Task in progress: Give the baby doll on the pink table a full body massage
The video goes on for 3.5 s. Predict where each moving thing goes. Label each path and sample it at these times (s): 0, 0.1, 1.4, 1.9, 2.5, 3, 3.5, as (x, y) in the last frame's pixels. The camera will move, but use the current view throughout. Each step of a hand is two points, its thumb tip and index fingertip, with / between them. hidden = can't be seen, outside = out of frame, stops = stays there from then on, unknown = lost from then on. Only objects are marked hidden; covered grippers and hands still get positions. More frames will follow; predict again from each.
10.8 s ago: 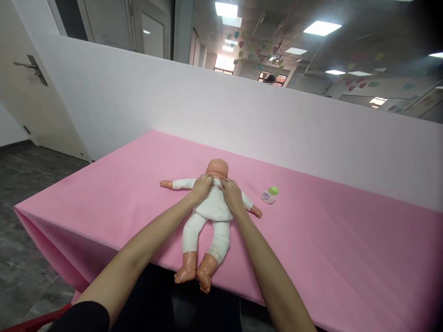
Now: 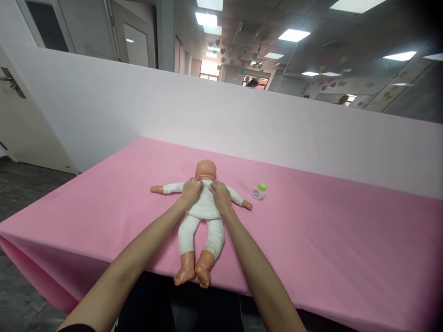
left hand: (200, 185)/(201, 189) (200, 186)/(200, 191) (203, 195)/(201, 200) (204, 194)/(202, 199) (211, 200)/(205, 207) (209, 210)/(204, 213) (203, 205)/(200, 214)
right hand: (213, 187)/(209, 190) (212, 190)/(208, 190) (206, 201)/(206, 206) unknown

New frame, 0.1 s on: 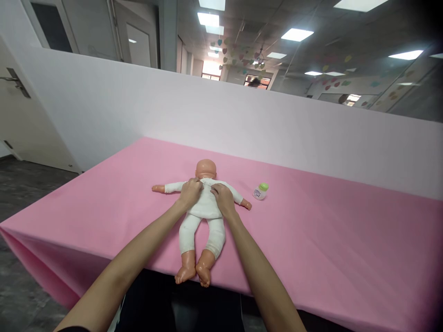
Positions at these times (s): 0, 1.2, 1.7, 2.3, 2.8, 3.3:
left hand: (200, 186)/(200, 191) (203, 195)/(202, 200) (204, 194)/(202, 199) (211, 200)/(205, 206) (209, 210)/(204, 213) (204, 205)/(201, 214)
right hand: (213, 190)/(208, 190) (207, 201)/(206, 206) unknown

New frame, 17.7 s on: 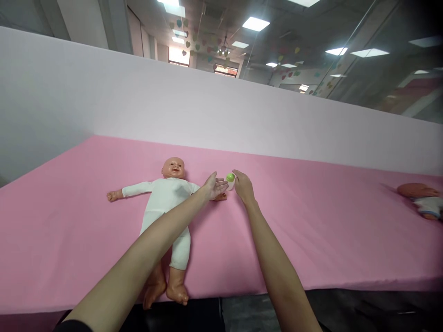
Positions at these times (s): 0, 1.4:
left hand: (215, 172)/(223, 176) (185, 173)/(204, 169)
right hand: (237, 177)/(230, 170) (190, 179)/(198, 161)

